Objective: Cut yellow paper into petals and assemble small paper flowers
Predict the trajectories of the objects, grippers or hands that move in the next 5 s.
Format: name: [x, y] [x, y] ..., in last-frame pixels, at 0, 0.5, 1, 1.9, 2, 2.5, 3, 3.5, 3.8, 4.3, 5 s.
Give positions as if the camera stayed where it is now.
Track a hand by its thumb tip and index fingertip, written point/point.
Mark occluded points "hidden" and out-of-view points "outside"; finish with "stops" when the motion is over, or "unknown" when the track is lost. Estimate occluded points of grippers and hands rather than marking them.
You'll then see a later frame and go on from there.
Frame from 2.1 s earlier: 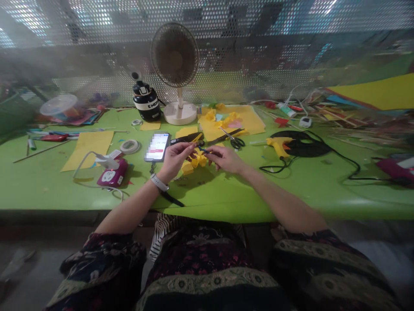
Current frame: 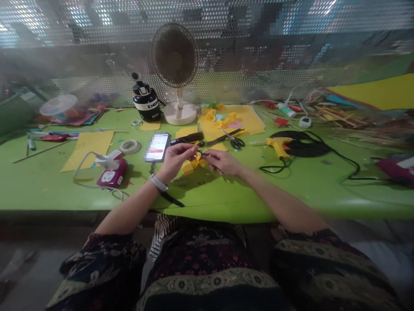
small blue scissors: [203, 154] [204, 151] [203, 154] [206, 156] [206, 155] [207, 156] [215, 142] [212, 152] [211, 154] [221, 143] [222, 143]
narrow yellow paper strip: [198, 152] [198, 153] [198, 154] [192, 145] [192, 145] [189, 143] [189, 145] [197, 159] [199, 159] [208, 153] [208, 153]
left hand: [196, 149]/[194, 149] [196, 149]/[194, 149] [197, 150]/[195, 150] [192, 144]/[190, 145] [191, 143]/[189, 145] [189, 140]/[186, 143] [186, 139]/[186, 144] [199, 150]/[195, 155] [200, 153]/[199, 157] [204, 156]/[204, 155] [205, 155]/[205, 156]
right hand: [202, 159]/[199, 159] [202, 156]/[200, 156] [202, 157]/[198, 159] [200, 161]/[206, 159] [200, 161]/[207, 158] [201, 160]/[207, 159] [211, 149]/[213, 152] [199, 158]/[199, 157] [198, 162]/[203, 162] [206, 147]/[214, 150] [206, 146]/[214, 150]

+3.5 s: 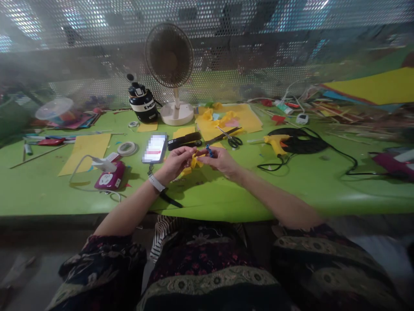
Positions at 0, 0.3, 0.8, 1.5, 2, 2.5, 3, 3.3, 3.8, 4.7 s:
small blue scissors: [210, 152] [209, 153] [218, 142] [219, 143] [202, 149] [202, 149] [201, 151] [200, 152] [200, 154] [204, 156]
narrow yellow paper strip: [194, 159] [196, 159] [206, 153] [205, 153] [194, 143] stops
left hand: [196, 150]/[192, 155] [197, 153]/[196, 157] [202, 156]/[202, 155] [203, 155]/[202, 155] [193, 147]/[192, 148] [194, 149]/[194, 148] [194, 149]/[193, 150] [193, 150]/[193, 151] [192, 149]/[190, 152] [191, 148]/[189, 151]
right hand: [196, 158]/[196, 157] [195, 162]/[201, 162] [203, 147]/[211, 150] [203, 146]/[211, 149] [200, 150]/[207, 160] [201, 151]/[210, 161] [200, 154]/[208, 164] [200, 155]/[207, 165] [198, 157]/[199, 162] [197, 162]/[198, 156]

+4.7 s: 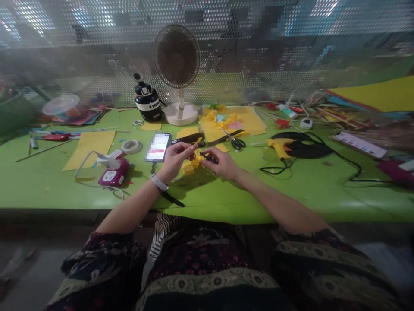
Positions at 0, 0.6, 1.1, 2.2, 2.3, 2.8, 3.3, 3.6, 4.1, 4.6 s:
narrow yellow paper strip: [199, 143] [198, 141] [197, 145] [199, 152] [199, 152] [198, 152] [198, 152] [195, 146] [193, 143] [191, 142]

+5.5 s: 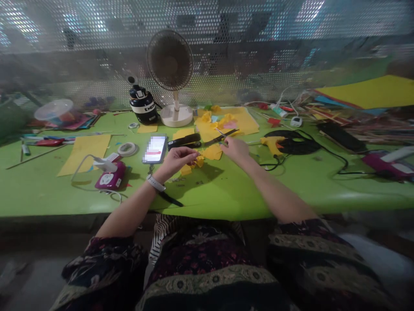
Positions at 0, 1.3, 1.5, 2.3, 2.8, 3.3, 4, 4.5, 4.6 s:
yellow hot glue gun: [272, 143] [272, 143] [272, 143] [273, 140] [273, 139] [228, 118] [208, 135] stops
left hand: [199, 156]/[198, 156] [192, 156]/[190, 158] [196, 162]/[192, 163] [196, 165]/[193, 164] [196, 164]/[193, 164] [196, 149]/[198, 154] [204, 158]/[205, 160] stops
right hand: [221, 145]/[224, 144] [241, 127]/[238, 127] [244, 129]/[242, 129] unknown

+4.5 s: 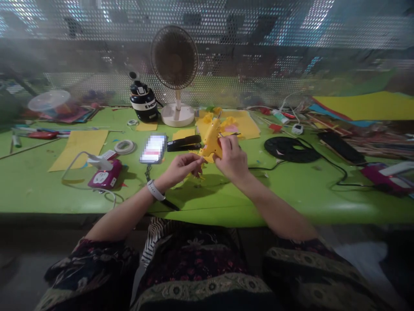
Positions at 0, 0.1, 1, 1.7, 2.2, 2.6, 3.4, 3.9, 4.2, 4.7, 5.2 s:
yellow hot glue gun: [212, 141] [213, 141] [228, 135] [228, 140] [213, 146] [209, 146] [218, 144] [219, 145] [215, 152] [209, 153] [211, 152]
yellow paper flower: hidden hidden [192, 161] [195, 153] [198, 156] [198, 156] [200, 155] [197, 149] [191, 144] stops
left hand: [205, 160]/[203, 167] [205, 161]/[203, 166] [190, 164]/[191, 160] [192, 157]/[190, 158] [198, 160]/[192, 162] [197, 161]/[192, 159] [199, 158]/[194, 157] [195, 153]/[189, 152] [189, 149]/[185, 151] stops
right hand: [217, 153]/[217, 143] [217, 153]/[217, 142] [217, 147]/[218, 144] [213, 150]/[215, 145] [202, 162]/[208, 152] [204, 161]/[207, 153] [206, 155]/[210, 149] [206, 153]/[209, 150] [203, 157]/[205, 158] [199, 161]/[204, 164] [199, 159]/[202, 161]

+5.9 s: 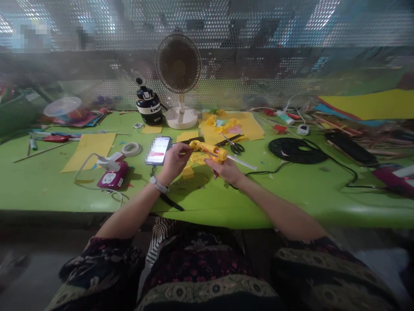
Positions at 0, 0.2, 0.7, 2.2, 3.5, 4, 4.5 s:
yellow hot glue gun: [213, 152] [213, 152] [212, 153] [208, 156] [280, 157] stops
right hand: [203, 161]/[202, 160] [203, 161]/[201, 156] [202, 161]/[202, 158] [208, 166]/[212, 162] [222, 154]/[234, 126] [223, 145]/[219, 141] [223, 149]/[220, 147]

